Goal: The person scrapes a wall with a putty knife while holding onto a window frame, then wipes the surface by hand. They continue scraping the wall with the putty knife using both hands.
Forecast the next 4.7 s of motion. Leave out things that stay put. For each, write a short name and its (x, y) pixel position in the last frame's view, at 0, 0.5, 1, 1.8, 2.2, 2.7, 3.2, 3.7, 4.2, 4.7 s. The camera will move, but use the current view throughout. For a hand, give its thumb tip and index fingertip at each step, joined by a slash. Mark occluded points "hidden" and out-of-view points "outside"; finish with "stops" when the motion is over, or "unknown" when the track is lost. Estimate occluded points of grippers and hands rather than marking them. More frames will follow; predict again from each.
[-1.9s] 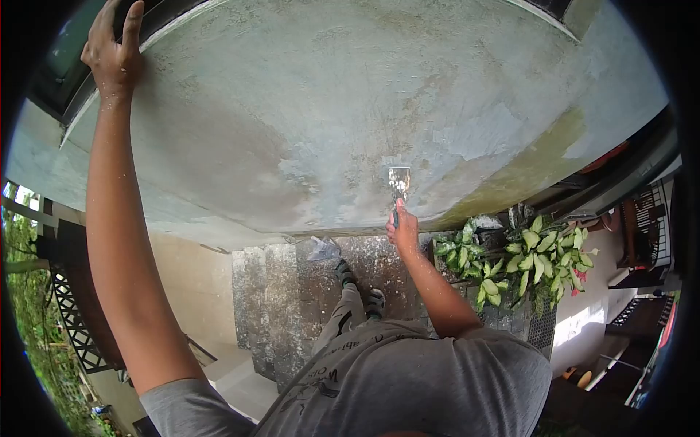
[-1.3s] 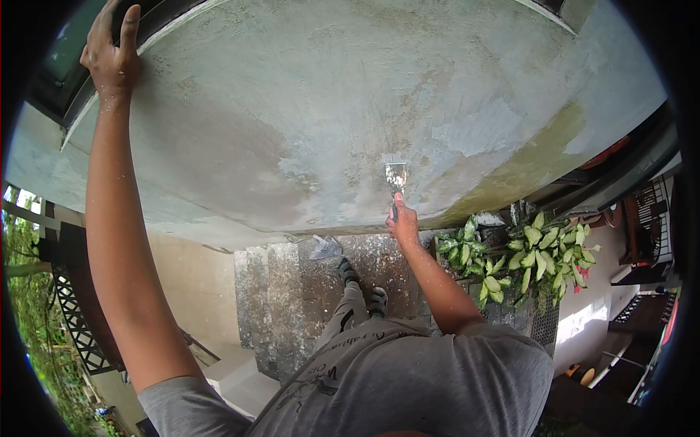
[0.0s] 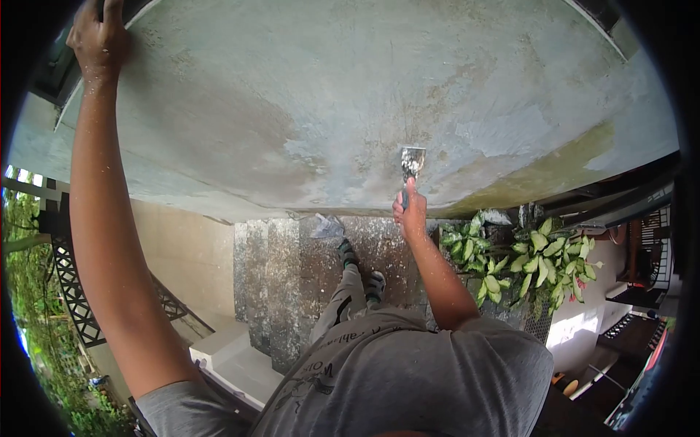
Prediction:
metal putty knife with dark handle: (411, 170) (407, 174) (415, 159) (425, 227) (397, 185) (398, 209) (386, 238) (424, 195) (416, 267) (461, 227)
right hand: (411, 180)/(401, 201) (406, 181)/(398, 201) (420, 169)/(407, 184) (429, 234)/(424, 241) (400, 198)/(389, 207) (392, 231)/(394, 224) (388, 238)/(382, 243) (425, 210)/(415, 212) (411, 269)/(413, 273) (469, 235)/(477, 229)

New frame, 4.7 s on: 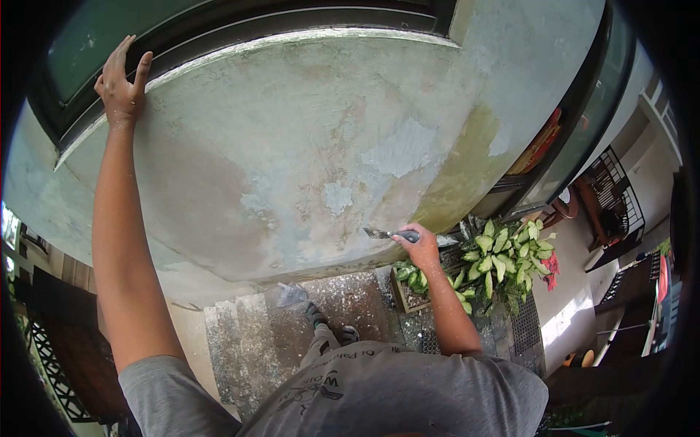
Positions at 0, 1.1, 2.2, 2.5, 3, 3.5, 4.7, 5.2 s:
metal putty knife with dark handle: (389, 234) (405, 175) (393, 170) (404, 164) (405, 175) (389, 171) (375, 173) (344, 161)
left hand: (149, 54)/(131, 34) (129, 64)/(124, 52) (81, 99)/(88, 74) (82, 98)/(89, 74) (80, 99)/(86, 76) (74, 103)/(80, 80) (94, 86)/(100, 67) (97, 78)/(97, 67)
right hand: (398, 237)/(403, 231) (393, 170)/(400, 182) (408, 176)/(407, 184) (439, 185)/(426, 187) (413, 181)/(405, 183) (419, 193)/(406, 194) (387, 209)/(383, 203) (343, 200)/(350, 195)

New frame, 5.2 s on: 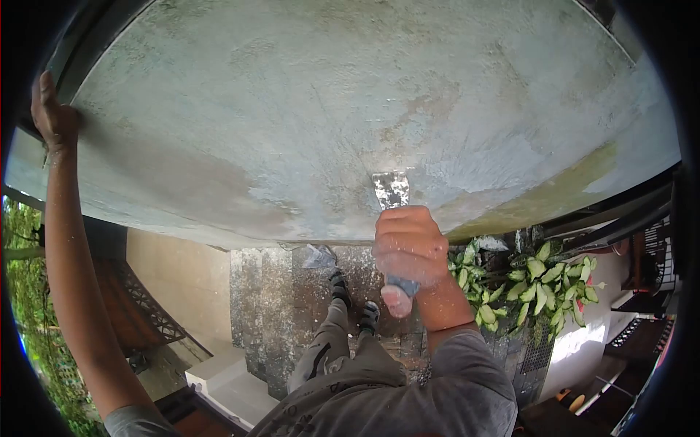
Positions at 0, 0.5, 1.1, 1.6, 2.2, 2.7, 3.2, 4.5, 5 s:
metal putty knife with dark handle: (394, 201) (397, 216) (380, 208) (404, 236) (320, 179) (296, 174) (448, 148) (302, 50) (257, 53)
right hand: (374, 289)/(392, 261) (397, 312)/(405, 285) (370, 308)/(393, 263) (462, 411)/(446, 310) (351, 225)/(371, 205) (321, 396)/(366, 282) unknown

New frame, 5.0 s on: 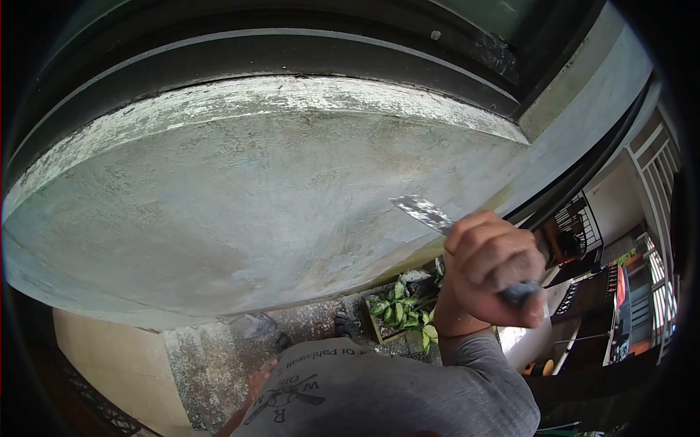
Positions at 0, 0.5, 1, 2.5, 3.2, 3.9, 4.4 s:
metal putty knife with dark handle: (442, 225) (452, 229) (417, 207) (329, 224) (358, 211) (335, 210) (444, 205)
right hand: (549, 314)/(493, 286) (563, 338)/(505, 312) (537, 299)/(474, 275) (440, 297)/(387, 273) (506, 309)/(430, 271) (487, 288)/(415, 265) (620, 307)/(534, 295)

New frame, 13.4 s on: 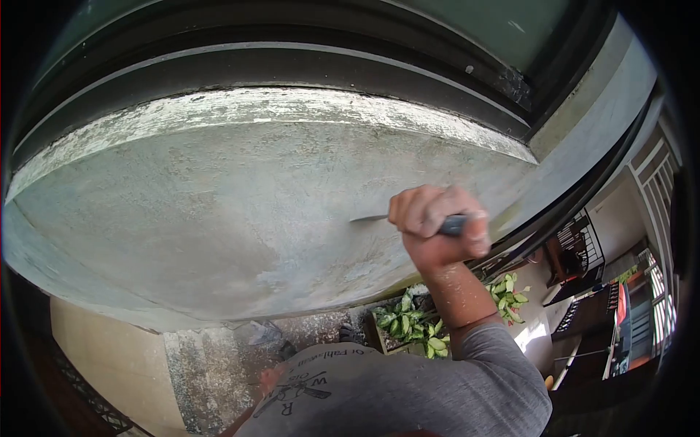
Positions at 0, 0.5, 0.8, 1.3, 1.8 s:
metal putty knife with dark handle: (385, 217) (339, 227) (298, 251) (396, 208) (363, 200)
right hand: (518, 219)/(444, 226) (474, 244)/(398, 239) (380, 298)/(352, 271) (567, 245)/(473, 239) (587, 270)/(479, 256)

